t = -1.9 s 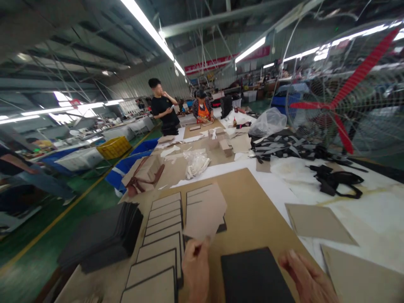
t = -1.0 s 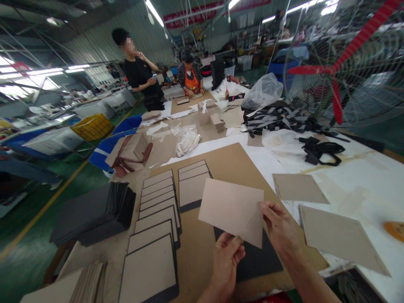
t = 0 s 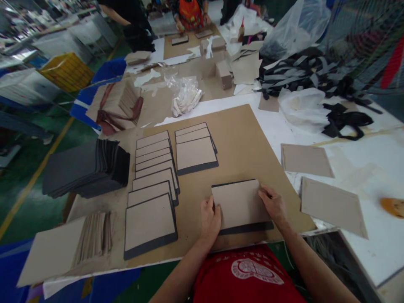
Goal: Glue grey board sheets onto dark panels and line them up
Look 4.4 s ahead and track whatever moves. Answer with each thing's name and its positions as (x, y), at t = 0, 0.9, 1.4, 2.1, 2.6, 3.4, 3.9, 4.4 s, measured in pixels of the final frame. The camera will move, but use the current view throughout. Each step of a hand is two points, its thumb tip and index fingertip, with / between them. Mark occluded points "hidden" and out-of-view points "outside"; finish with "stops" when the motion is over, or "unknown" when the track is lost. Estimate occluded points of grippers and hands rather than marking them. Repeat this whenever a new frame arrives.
grey board sheet: (240, 203) (239, 202) (239, 202) (239, 202) (239, 203) (240, 204) (206, 169) (197, 163)
dark panel: (244, 227) (244, 227) (244, 227) (244, 227) (244, 227) (242, 228) (205, 189) (195, 180)
left hand: (217, 206)/(215, 197) (220, 205)/(215, 195) (218, 206)/(215, 195) (218, 207)/(215, 195) (218, 207)/(219, 193) (216, 209)/(217, 196) (192, 215)/(186, 205) (180, 219)/(177, 207)
right hand: (260, 192)/(259, 187) (258, 192)/(257, 187) (258, 192)/(257, 187) (257, 192)/(257, 187) (258, 196)/(248, 187) (255, 191)/(259, 189) (222, 158)/(226, 155) (210, 153)/(215, 149)

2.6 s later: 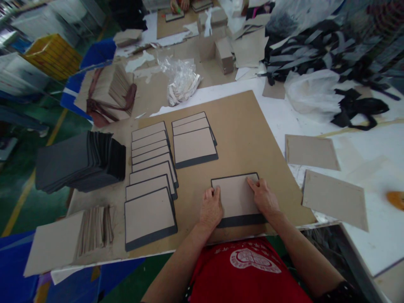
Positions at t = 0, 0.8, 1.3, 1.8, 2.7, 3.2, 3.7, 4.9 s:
grey board sheet: (238, 196) (240, 197) (206, 162) (197, 156) stops
dark panel: (242, 220) (240, 223) (200, 185) (191, 174) (199, 170) stops
small stack of dark panels: hidden hidden hidden hidden hidden hidden (59, 167) (225, 203)
dark panel: hidden hidden hidden hidden hidden hidden (57, 163) (226, 201)
left hand: (217, 200)/(218, 186) (215, 202)/(216, 189) (191, 209)/(184, 199) (178, 214)/(175, 202) (45, 185)/(41, 181) (46, 182)/(37, 186) (50, 181)/(39, 185) (205, 206)/(199, 197)
right hand: (258, 189)/(249, 179) (255, 184)/(259, 182) (221, 151)/(225, 147) (208, 145)/(214, 140) unknown

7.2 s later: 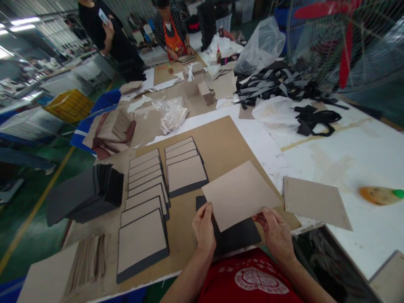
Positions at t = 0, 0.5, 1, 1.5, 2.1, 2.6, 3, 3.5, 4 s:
grey board sheet: (240, 195) (227, 211) (230, 224) (222, 217) (221, 214) (221, 213) (222, 214) (222, 214) (225, 213)
dark panel: (231, 236) (231, 236) (231, 236) (231, 236) (231, 236) (231, 236) (231, 236) (231, 236) (223, 236)
left hand: (210, 203)/(210, 202) (198, 212)/(198, 211) (202, 220)/(199, 216) (198, 213)/(198, 211) (197, 210)/(199, 209) (198, 210)/(199, 209) (198, 210)/(199, 209) (204, 213)/(209, 202) (220, 220)/(213, 203)
right hand: (264, 209)/(259, 215) (256, 198)/(251, 190) (252, 212)/(250, 204) (243, 206)/(242, 200) (240, 204)/(241, 198) (240, 203)/(241, 196) (239, 202)/(240, 196) (237, 206)/(228, 198) (247, 198)/(243, 190)

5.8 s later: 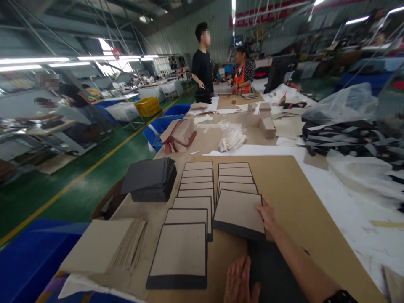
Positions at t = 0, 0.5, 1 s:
small stack of dark panels: (271, 268) (271, 268) (333, 297)

